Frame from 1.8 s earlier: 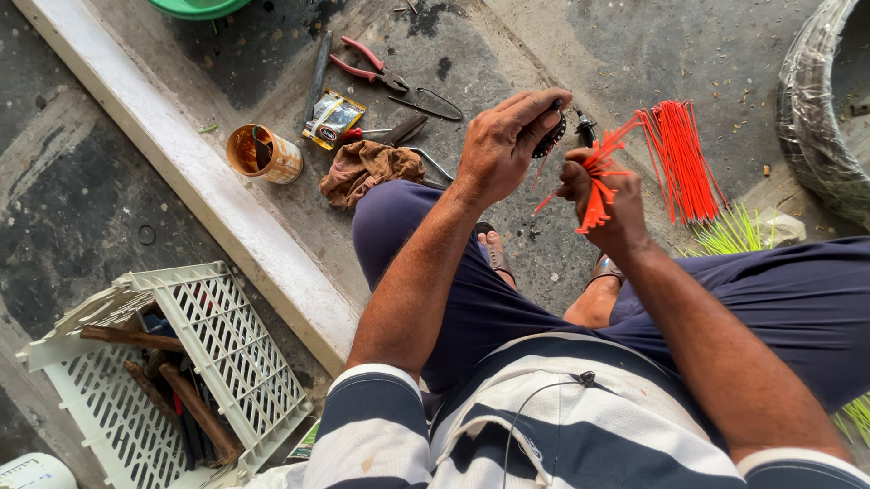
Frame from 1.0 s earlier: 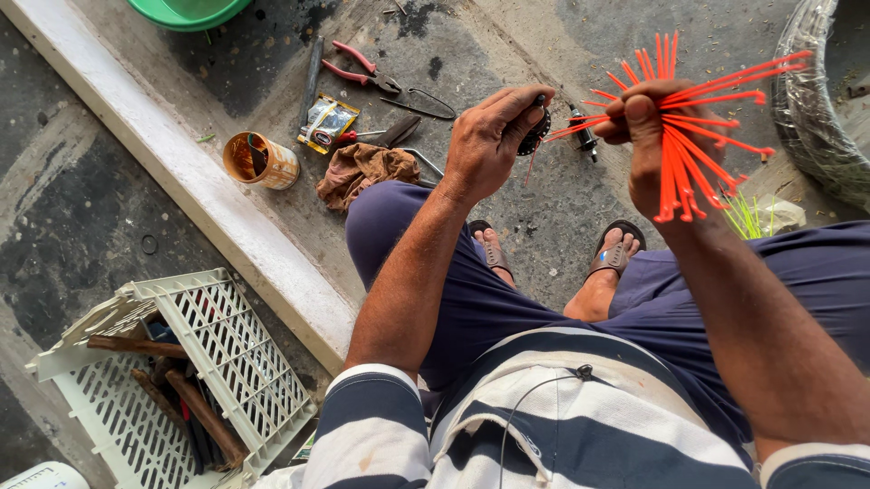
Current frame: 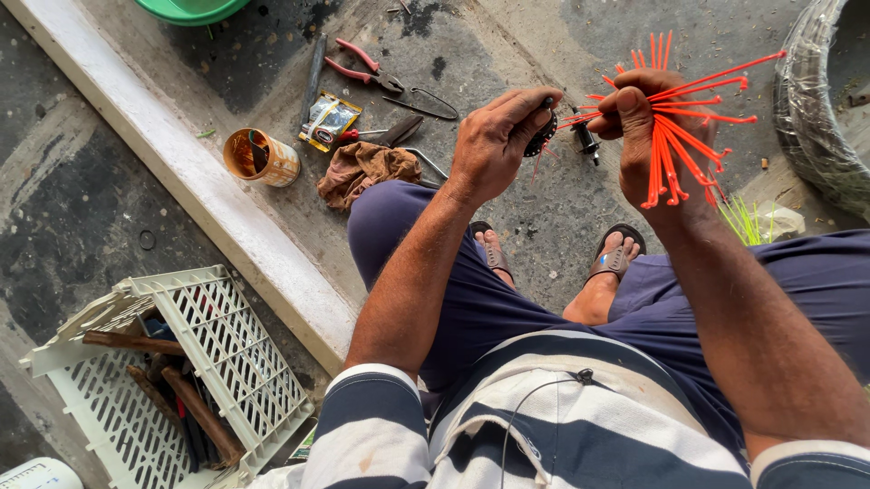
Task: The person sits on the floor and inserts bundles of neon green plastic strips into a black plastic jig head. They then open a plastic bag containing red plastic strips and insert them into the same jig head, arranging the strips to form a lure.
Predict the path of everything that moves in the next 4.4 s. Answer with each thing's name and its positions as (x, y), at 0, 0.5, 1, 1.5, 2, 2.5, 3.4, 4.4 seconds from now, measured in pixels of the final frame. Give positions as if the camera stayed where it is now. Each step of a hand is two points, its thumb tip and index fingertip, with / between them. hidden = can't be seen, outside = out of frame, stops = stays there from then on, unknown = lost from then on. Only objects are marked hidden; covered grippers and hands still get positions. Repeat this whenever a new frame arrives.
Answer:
handful of red-orange spokes (strips): (658, 114) (658, 104) (674, 81) (666, 88) (677, 74) (693, 79) (639, 80) (658, 70)
left hand: (550, 112)/(558, 91) (545, 108)/(554, 89) (544, 109)/(554, 94) (541, 106)/(551, 91) (540, 107)/(551, 92) (534, 106)/(548, 90) (534, 106)/(550, 94) (526, 111)/(543, 102)
right hand: (627, 93)/(622, 84) (621, 93)/(610, 94) (642, 73)/(625, 76) (628, 75)/(619, 89) (647, 59)/(627, 68) (667, 61)/(644, 72) (599, 81)/(597, 85) (624, 56)/(599, 71)

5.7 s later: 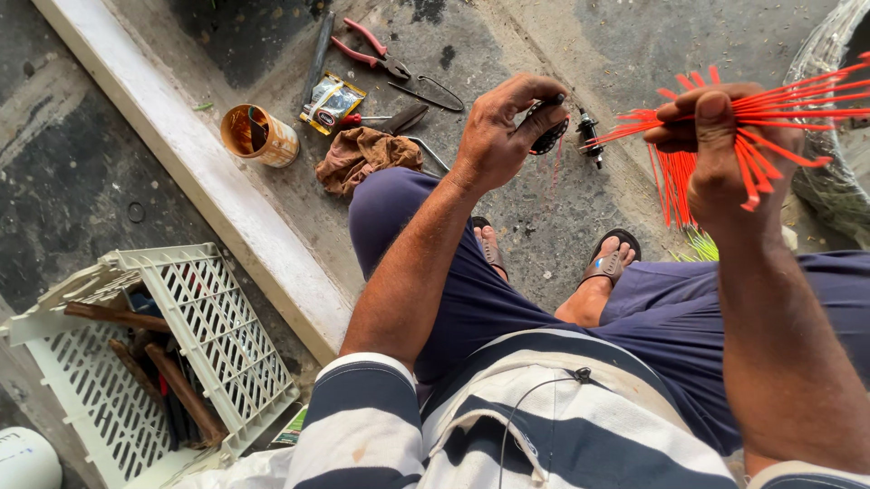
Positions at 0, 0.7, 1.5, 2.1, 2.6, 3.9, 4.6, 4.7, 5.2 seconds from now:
black round hub with holes (jig head): (546, 129) (550, 133) (552, 130) (550, 127) (551, 130) (549, 108) (551, 115) stops
handful of red-orange spokes (strips): (734, 117) (708, 118) (708, 98) (709, 94) (663, 94) (744, 63) (662, 70) (629, 67) (694, 50)
left hand: (563, 111)/(561, 92) (574, 115)/(565, 96) (573, 113)/(567, 98) (566, 109)/(562, 91) (569, 112)/(564, 92) (559, 91)/(562, 70) stops
right hand: (716, 97)/(692, 108) (685, 102)/(663, 116) (682, 80)/(653, 96) (691, 76)/(655, 92) (638, 75)/(614, 84) (713, 53)/(700, 57) (624, 55)/(614, 60) (614, 56)/(603, 65) (678, 18)/(649, 38)

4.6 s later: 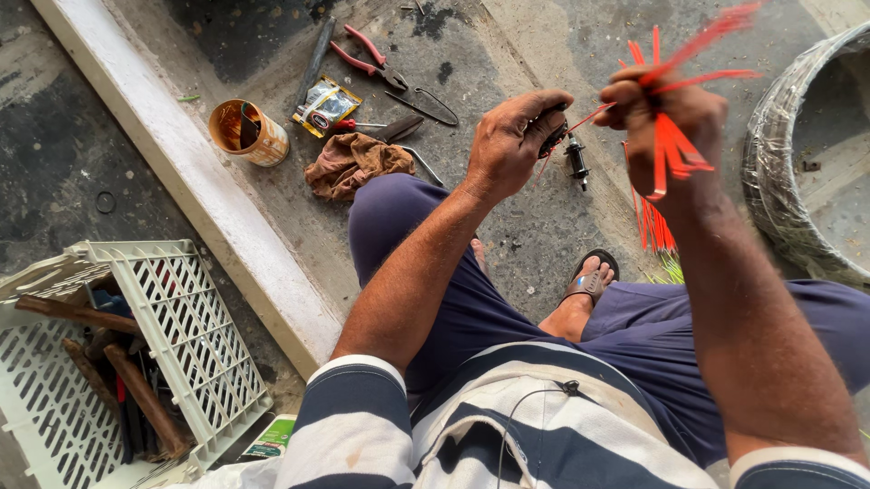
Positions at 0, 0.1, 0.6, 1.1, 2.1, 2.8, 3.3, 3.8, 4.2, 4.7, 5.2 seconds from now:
handful of red-orange spokes (strips): (659, 102) (629, 97) (688, 86) (647, 109) (694, 99) (634, 130) (697, 78) (667, 81) (656, 86) (640, 97) (711, 104)
right hand: (626, 85)/(615, 89) (616, 85)/(604, 93) (677, 56)/(647, 72) (617, 77)/(619, 77) (674, 64)/(637, 86) (597, 116)/(594, 99) (668, 70)/(639, 87) (634, 71)/(614, 92) (624, 75)/(606, 96) (606, 91)/(593, 102) (685, 94)/(663, 96)

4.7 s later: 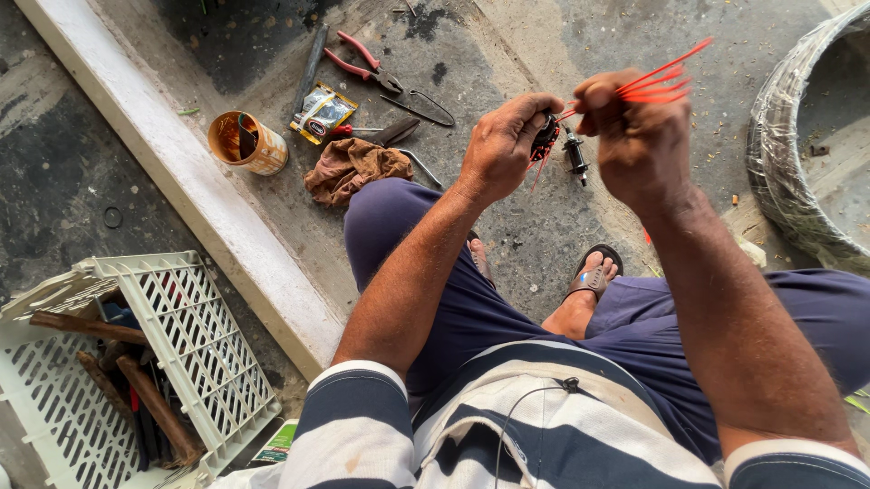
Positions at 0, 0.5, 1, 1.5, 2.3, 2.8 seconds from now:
handful of red-orange spokes (strips): (628, 92) (702, 95) (727, 109) (716, 105) (614, 63) (692, 68)
left hand: (543, 114)/(555, 103) (551, 121)/(559, 108) (560, 129)/(553, 114) stops
right hand: (594, 87)/(582, 99) (674, 87)/(653, 89) (719, 100)/(693, 112) (696, 95)/(674, 111) (595, 81)/(593, 95) (687, 50)/(654, 66)

